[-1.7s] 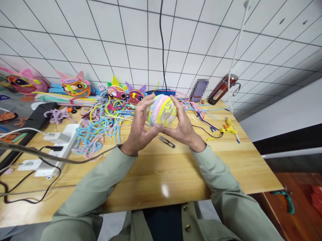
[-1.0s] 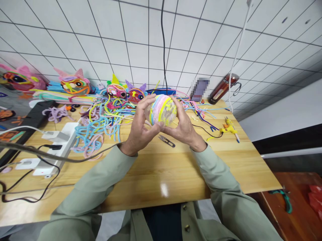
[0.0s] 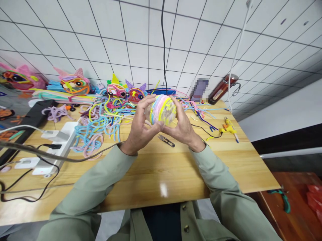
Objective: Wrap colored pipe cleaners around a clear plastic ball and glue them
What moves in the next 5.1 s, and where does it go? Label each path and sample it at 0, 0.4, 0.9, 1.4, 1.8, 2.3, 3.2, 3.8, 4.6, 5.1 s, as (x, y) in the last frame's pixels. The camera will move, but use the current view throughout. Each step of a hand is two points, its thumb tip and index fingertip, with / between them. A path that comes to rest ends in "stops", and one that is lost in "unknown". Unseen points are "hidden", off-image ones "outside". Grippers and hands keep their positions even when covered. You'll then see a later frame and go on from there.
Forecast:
clear plastic ball wrapped with colored pipe cleaners: (162, 111) (162, 111) (163, 111) (162, 111) (162, 111) (162, 111) (162, 112) (160, 139) (162, 149) (159, 148)
left hand: (165, 124)/(157, 100) (165, 126)/(157, 100) (166, 127)/(157, 100) (166, 125)/(157, 100) (165, 125)/(156, 101) (165, 126)/(156, 101) (165, 124)/(157, 100) (163, 141)/(159, 126) (162, 157)/(161, 138) (159, 155)/(158, 137)
right hand: (156, 130)/(166, 95) (155, 132)/(166, 95) (154, 130)/(167, 95) (154, 130)/(167, 95) (154, 130)/(166, 95) (153, 131)/(166, 95) (153, 127)/(165, 96) (172, 153)/(176, 132) (189, 135)/(187, 130) (178, 125)/(176, 124)

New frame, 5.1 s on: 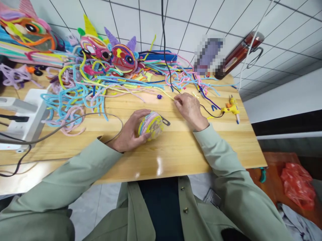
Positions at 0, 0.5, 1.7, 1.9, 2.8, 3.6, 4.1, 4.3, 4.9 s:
left hand: (151, 134)/(150, 113) (150, 130)/(144, 108) (151, 127)/(149, 112) (144, 123)/(150, 110) (144, 122)/(146, 106) (152, 125)/(148, 107) (149, 122)/(146, 109) (148, 121)/(146, 109) (145, 119)/(145, 109)
right hand: (176, 102)/(173, 100) (169, 115)/(165, 107) (157, 139)/(160, 111) (156, 136)/(159, 112) (156, 134)/(157, 110) (152, 135)/(150, 117) (150, 136)/(147, 119) (149, 137)/(148, 117) (149, 139)/(150, 114)

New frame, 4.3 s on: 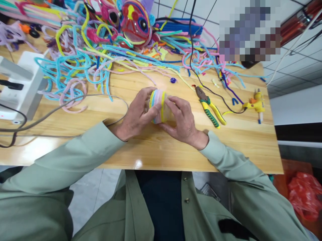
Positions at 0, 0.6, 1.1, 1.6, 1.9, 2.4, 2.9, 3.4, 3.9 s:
clear plastic ball wrapped with colored pipe cleaners: (159, 106) (158, 107) (161, 105) (141, 81) (138, 80) (151, 92) (162, 104) (160, 107) (160, 107)
left hand: (160, 105)/(159, 92) (158, 102)/(157, 91) (157, 110)/(157, 89) (122, 78)/(134, 73) (117, 69)/(135, 70) (137, 83)/(144, 83) (163, 121)/(159, 87) (161, 113)/(158, 90) (165, 120)/(159, 89)
right hand: (157, 126)/(159, 102) (157, 127)/(162, 99) (164, 122)/(168, 95) (166, 118)/(165, 102) (149, 138)/(144, 120) (159, 121)/(169, 87) (160, 123)/(170, 90) (155, 128)/(165, 91) (157, 128)/(166, 91)

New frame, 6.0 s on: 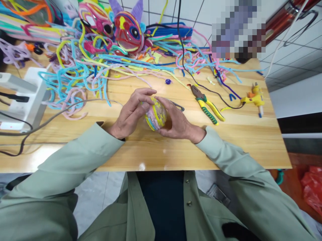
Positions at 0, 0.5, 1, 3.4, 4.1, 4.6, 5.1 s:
clear plastic ball wrapped with colored pipe cleaners: (155, 114) (155, 114) (155, 113) (154, 108) stops
left hand: (148, 107)/(155, 105) (148, 105)/(153, 104) (142, 103)/(154, 100) (153, 116)/(151, 91) (158, 116)/(154, 92) stops
right hand: (156, 130)/(156, 99) (155, 131)/(156, 99) (154, 130)/(156, 97) (158, 123)/(159, 97) (155, 127)/(158, 96) stops

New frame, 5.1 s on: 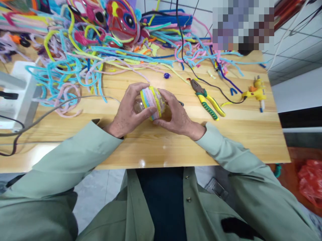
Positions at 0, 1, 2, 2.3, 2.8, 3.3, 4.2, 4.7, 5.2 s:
left hand: (156, 110)/(150, 86) (155, 110)/(150, 86) (154, 110)/(149, 85) (154, 111)/(150, 86) (153, 109)/(149, 85) (154, 110)/(149, 85) (147, 103)/(146, 85) (150, 106)/(148, 85) (147, 104)/(149, 85)
right hand: (152, 125)/(155, 90) (152, 124)/(156, 89) (152, 124)/(155, 90) (152, 125)/(157, 89) (156, 121)/(155, 105) (156, 120)/(155, 106) (152, 124)/(159, 90) (151, 123)/(155, 94) (151, 123)/(155, 95)

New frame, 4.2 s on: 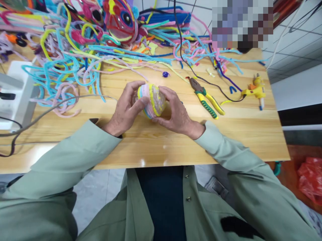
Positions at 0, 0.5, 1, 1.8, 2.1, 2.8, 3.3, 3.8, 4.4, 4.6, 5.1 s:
left hand: (146, 102)/(145, 83) (148, 104)/(147, 83) (145, 103)/(147, 84) (140, 93)/(142, 84) (140, 93)/(143, 85) (144, 100)/(146, 87) (145, 101)/(146, 88) (143, 97)/(144, 87) stops
right hand: (151, 123)/(158, 89) (150, 122)/(153, 93) (150, 123)/(153, 94) (152, 121)/(155, 90) (151, 119)/(154, 90) (147, 120)/(149, 91) (149, 121)/(154, 91) stops

